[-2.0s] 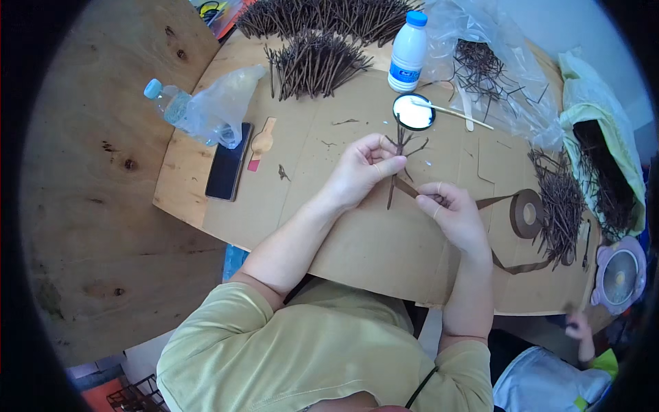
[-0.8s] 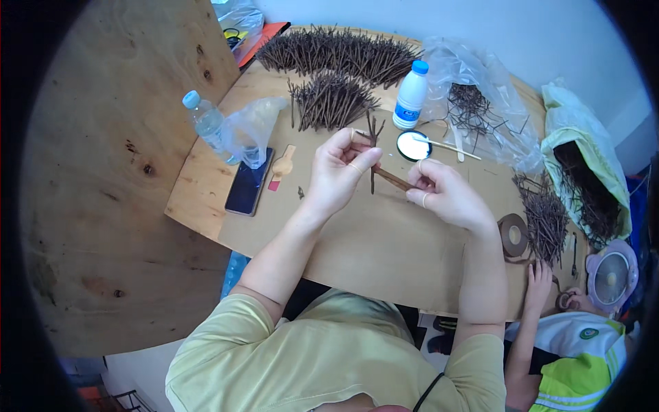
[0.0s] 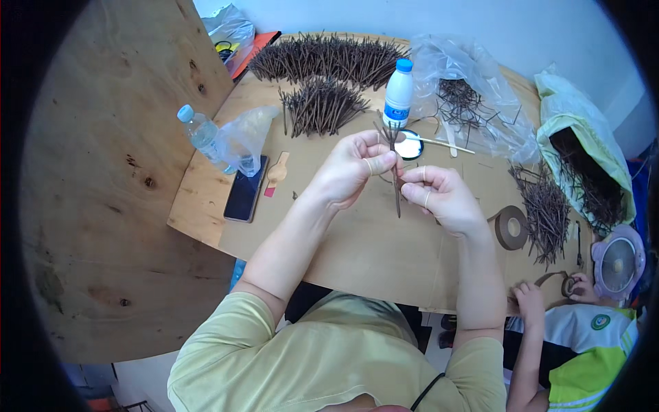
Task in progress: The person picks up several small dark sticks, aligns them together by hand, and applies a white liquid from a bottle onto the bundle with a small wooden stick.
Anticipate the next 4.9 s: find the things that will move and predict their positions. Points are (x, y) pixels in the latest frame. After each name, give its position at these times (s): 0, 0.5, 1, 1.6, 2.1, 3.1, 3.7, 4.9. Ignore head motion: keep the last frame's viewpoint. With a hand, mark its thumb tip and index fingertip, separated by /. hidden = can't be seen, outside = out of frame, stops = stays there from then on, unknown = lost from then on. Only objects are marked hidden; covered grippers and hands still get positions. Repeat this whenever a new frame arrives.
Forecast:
dark twig bundle: (394, 167) (409, 166) (401, 175) (399, 179) (403, 181) (404, 180) (403, 180) (369, 220)
brown tape strip: (408, 183) (423, 203) (415, 204) (416, 216) (413, 220) (416, 219) (417, 219) (409, 201)
left hand: (398, 154)/(401, 138) (410, 163)/(411, 151) (404, 169)/(413, 159) (400, 179)/(408, 172) (405, 185)/(410, 180) (401, 182)/(409, 176) (402, 183)/(408, 179) (395, 204)/(400, 200)
right hand: (404, 186)/(400, 183) (408, 187)/(405, 188) (406, 201)/(400, 200) (404, 206)/(401, 208) (400, 208)/(398, 209) (404, 210)/(401, 211) (404, 209)/(402, 210) (413, 212)/(419, 203)

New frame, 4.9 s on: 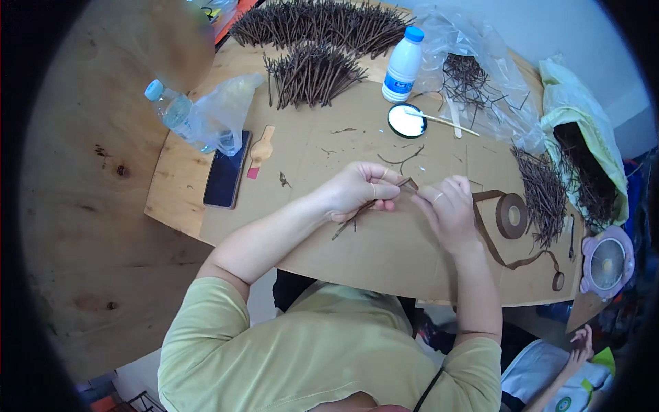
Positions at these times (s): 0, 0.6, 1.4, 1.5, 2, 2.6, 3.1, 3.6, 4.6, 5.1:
dark twig bundle: (367, 207) (364, 197) (360, 198) (361, 197) (362, 198) (363, 196) (377, 196) (371, 192) (399, 198) (403, 208)
thin wooden glue stick: (444, 122) (439, 124) (425, 151) (425, 149) (432, 152) (445, 134) stops
brown tape strip: (414, 188) (420, 185) (417, 186) (418, 186) (420, 194) (413, 185) (423, 185) (424, 192) (421, 196) (420, 200)
left hand: (397, 191)/(402, 186) (382, 170)/(387, 174) (379, 170)/(390, 176) (379, 170)/(390, 176) (381, 174)/(392, 178) (379, 171)/(387, 177) (396, 180)/(401, 174) (397, 194)/(412, 178) (403, 173)/(402, 163) (408, 180)/(403, 172)
right hand: (418, 200)/(426, 192) (437, 125)/(437, 119) (428, 156)/(421, 150) (430, 156)/(421, 150) (441, 153)/(430, 149) (416, 155)/(419, 130) (409, 185)/(405, 181) (412, 187)/(407, 188) (393, 220)/(420, 183) (403, 220)/(407, 188)

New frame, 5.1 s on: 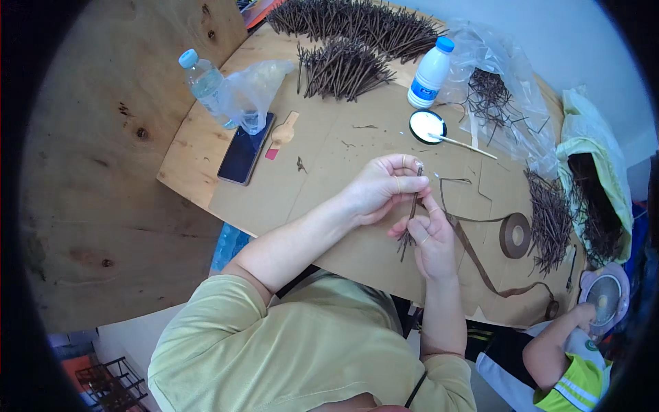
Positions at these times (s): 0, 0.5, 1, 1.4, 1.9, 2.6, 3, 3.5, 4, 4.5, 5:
dark twig bundle: (413, 208) (412, 208) (408, 209) (407, 209) (390, 173) hidden hidden hidden hidden hidden hidden
brown tape strip: (430, 205) (426, 201) (426, 204) (426, 202) (425, 195) (423, 214) (411, 250) (400, 220) stops
left hand: (422, 180)/(418, 172) (422, 181)/(417, 174) (421, 184)/(419, 176) (410, 181)/(411, 178) (374, 166)/(377, 162) (419, 231)/(440, 226) (403, 248)/(422, 248) (436, 171)/(429, 164) (489, 115)/(491, 110) (483, 79)/(497, 76) (462, 78)/(468, 79)
right hand: (412, 220)/(419, 190) (411, 222)/(424, 192) (409, 221)/(423, 190) (408, 219)/(423, 190) (419, 210)/(428, 190) (412, 230)/(421, 202) (522, 183)/(527, 179) (490, 115)/(493, 115) (509, 102)/(511, 101) (551, 113)/(556, 108) (492, 80)/(503, 73)

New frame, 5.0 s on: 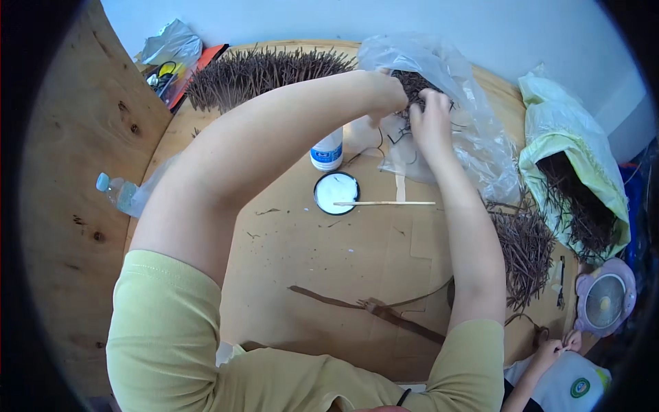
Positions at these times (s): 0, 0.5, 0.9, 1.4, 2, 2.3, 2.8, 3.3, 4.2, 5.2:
large clear plastic bag of twig scraps: (432, 113) (430, 109) (436, 111) (443, 106) (431, 76) (431, 82) (439, 100) (436, 110) (423, 67) (425, 130)
left hand: (375, 116)/(385, 113) (357, 93)/(355, 95) (376, 54)/(381, 53) (410, 40)/(412, 36) outside outside (415, 14)/(410, 15) (387, 54)/(396, 53) outside (388, 293)/(398, 275)
right hand: (415, 105)/(427, 91) (416, 128)/(413, 121) (450, 110)/(456, 95) (458, 111)/(456, 112) (483, 146)/(483, 135) (450, 171)/(447, 162) (421, 166)/(417, 162) (471, 132)/(478, 107) (506, 135)/(491, 101) (545, 248)/(551, 242)

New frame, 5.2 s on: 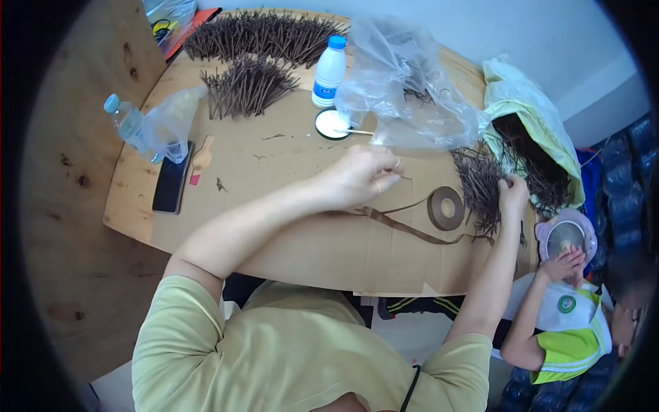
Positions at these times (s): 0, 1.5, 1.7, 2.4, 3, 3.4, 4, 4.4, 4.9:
dark twig bundle: hidden (346, 179) (336, 191) (274, 119) (306, 137) (319, 138) (318, 140) (304, 128) (269, 122)
thin wooden glue stick: (360, 132) (360, 132) (360, 132) (374, 133) (371, 131) (364, 137) (358, 141) (367, 132) (366, 134)
thin bent twig scraps: hidden (350, 166) (336, 171) (316, 176) (316, 176) (316, 176) (316, 176) (316, 176) (313, 168)
left hand: (395, 177)/(401, 164) (347, 197)/(353, 184) (334, 203)/(342, 200) (269, 126)/(275, 118) (302, 144)/(308, 136) (314, 144)/(317, 140) (311, 144)/(318, 140) (297, 131)/(304, 129) (277, 124)/(269, 118)
right hand: (504, 180)/(509, 177) (350, 185)/(346, 179) (359, 182)/(361, 170) (375, 134)/(376, 130) (376, 133)/(377, 130) (369, 140)/(369, 138) (362, 143)/(361, 141) (370, 137)/(369, 132) (318, 175)/(312, 167)

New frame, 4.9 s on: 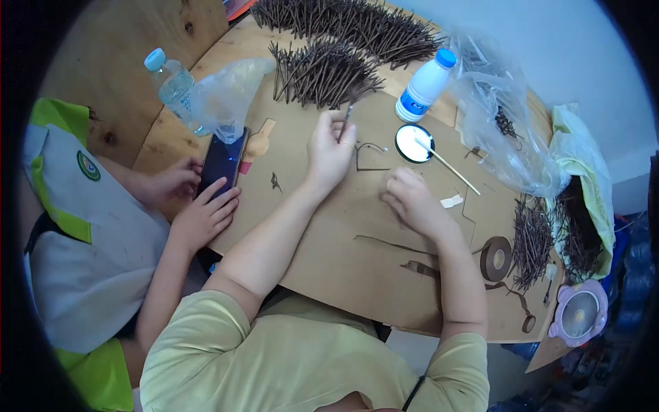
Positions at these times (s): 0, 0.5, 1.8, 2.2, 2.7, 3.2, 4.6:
dark twig bundle: (345, 122) (316, 111) (384, 163) (413, 196) (420, 204) (426, 204) (429, 213)
brown tape strip: (388, 244) (388, 244) (402, 222) (423, 206) (428, 211) (430, 214) (434, 240)
left hand: (354, 127)/(346, 117) (324, 118)/(317, 110) (383, 173)/(386, 160) (403, 209)/(409, 191) (406, 219)/(416, 193) (402, 217)/(423, 203) (409, 225)/(423, 211)
right hand: (388, 198)/(385, 187) (459, 140)/(462, 130) (393, 226)/(396, 220) (423, 211)/(421, 211) (427, 207)/(424, 209) (428, 208)/(425, 210) (436, 216)/(437, 210)

